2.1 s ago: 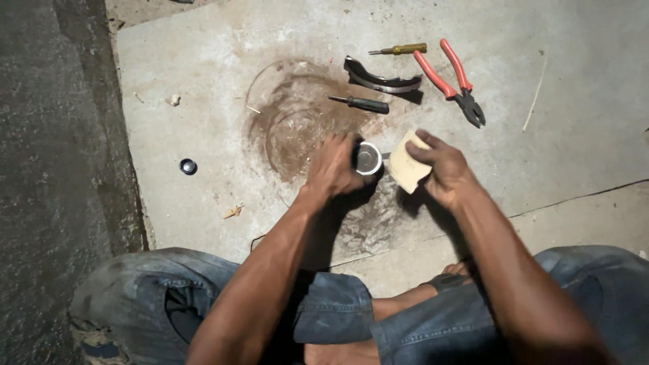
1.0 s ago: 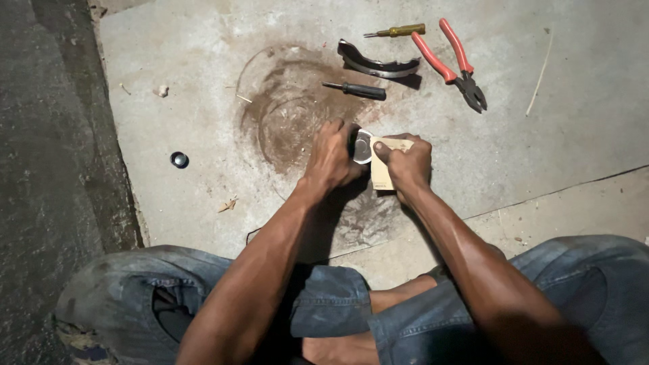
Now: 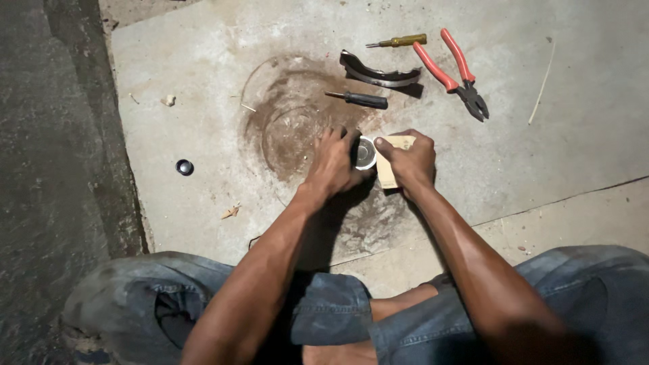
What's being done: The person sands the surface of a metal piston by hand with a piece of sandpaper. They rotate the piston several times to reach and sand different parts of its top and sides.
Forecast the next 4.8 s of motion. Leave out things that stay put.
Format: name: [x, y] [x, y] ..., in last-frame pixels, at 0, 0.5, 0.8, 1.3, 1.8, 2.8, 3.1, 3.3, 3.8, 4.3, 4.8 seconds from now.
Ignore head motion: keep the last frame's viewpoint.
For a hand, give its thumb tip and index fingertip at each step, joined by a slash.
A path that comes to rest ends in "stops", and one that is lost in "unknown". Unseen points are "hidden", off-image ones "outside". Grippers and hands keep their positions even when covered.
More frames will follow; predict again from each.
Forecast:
beige piece of sandpaper: [390, 161] [389, 162] [390, 160] [394, 172] [389, 172] [390, 173] [389, 173] [384, 163] [387, 177] [400, 186] [386, 171]
right hand: [376, 144]/[388, 144] [375, 147]/[388, 147] [376, 147]/[388, 147] [379, 147]/[384, 149] [375, 149]/[381, 150] [377, 140]/[383, 148] [376, 142]/[382, 150] [373, 143]/[381, 149] [376, 141]/[383, 147] [384, 168]/[391, 163] [376, 149]/[388, 154]

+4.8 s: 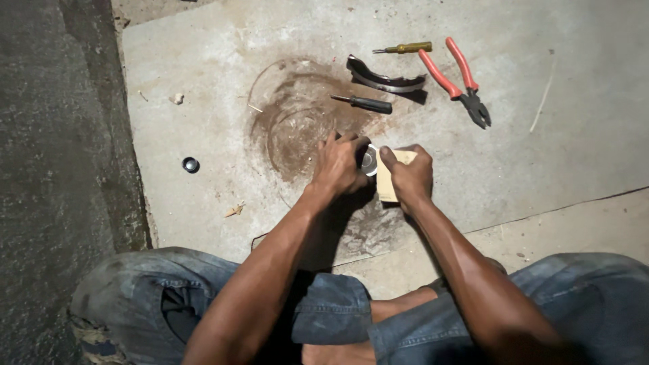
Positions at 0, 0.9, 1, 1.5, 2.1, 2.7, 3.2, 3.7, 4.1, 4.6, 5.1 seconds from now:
beige piece of sandpaper: [389, 175] [386, 180] [397, 162] [389, 169] [400, 156] [406, 156] [391, 163] [387, 169] [401, 160] [401, 156] [389, 170]
right hand: [380, 154]/[391, 159] [384, 150]/[400, 154] [388, 145]/[403, 151] [383, 145]/[398, 150] [391, 142]/[408, 145] [393, 141]/[408, 142] [382, 146]/[398, 142] [382, 148]/[397, 147] [387, 143]/[403, 143] [391, 144]/[406, 143] [382, 154]/[394, 145]

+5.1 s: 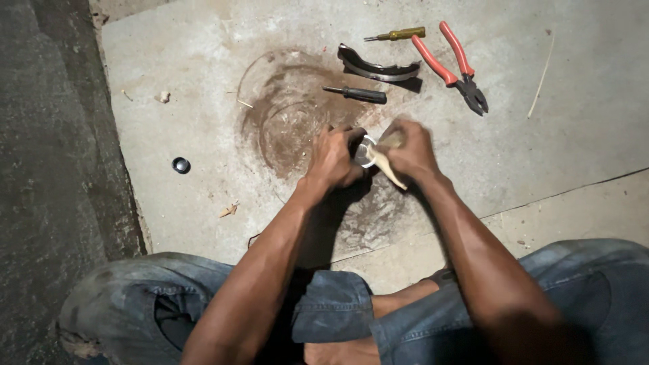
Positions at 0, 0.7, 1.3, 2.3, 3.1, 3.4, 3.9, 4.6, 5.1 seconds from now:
beige piece of sandpaper: [385, 162] [406, 146] [385, 159] [383, 160] [376, 156] [376, 157] [381, 162] [382, 160] [402, 176]
left hand: [360, 164]/[361, 130] [356, 169]/[365, 131] [374, 172]/[349, 141] [369, 171]/[354, 140] [365, 178]/[353, 140] [369, 175]/[354, 140] [365, 174]/[354, 142] [370, 170]/[355, 140] [367, 177]/[353, 134]
right hand: [378, 146]/[390, 136] [394, 129]/[410, 127] [372, 141]/[387, 140] [371, 137]/[379, 142] [369, 136]/[381, 141] [368, 138]/[380, 142] [368, 135]/[380, 142] [368, 136]/[382, 142] [386, 151]/[395, 151]

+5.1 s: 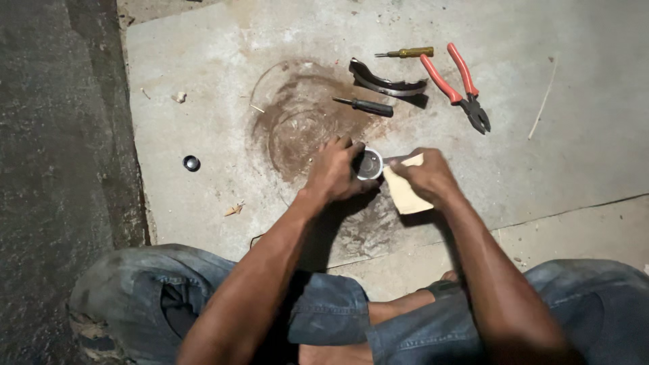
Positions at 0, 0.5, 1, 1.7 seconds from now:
beige piece of sandpaper: [406, 187] [421, 164] hidden hidden
right hand: [391, 162]/[400, 163] [418, 137]/[423, 135] [392, 150]/[387, 144] [376, 145]/[372, 128]

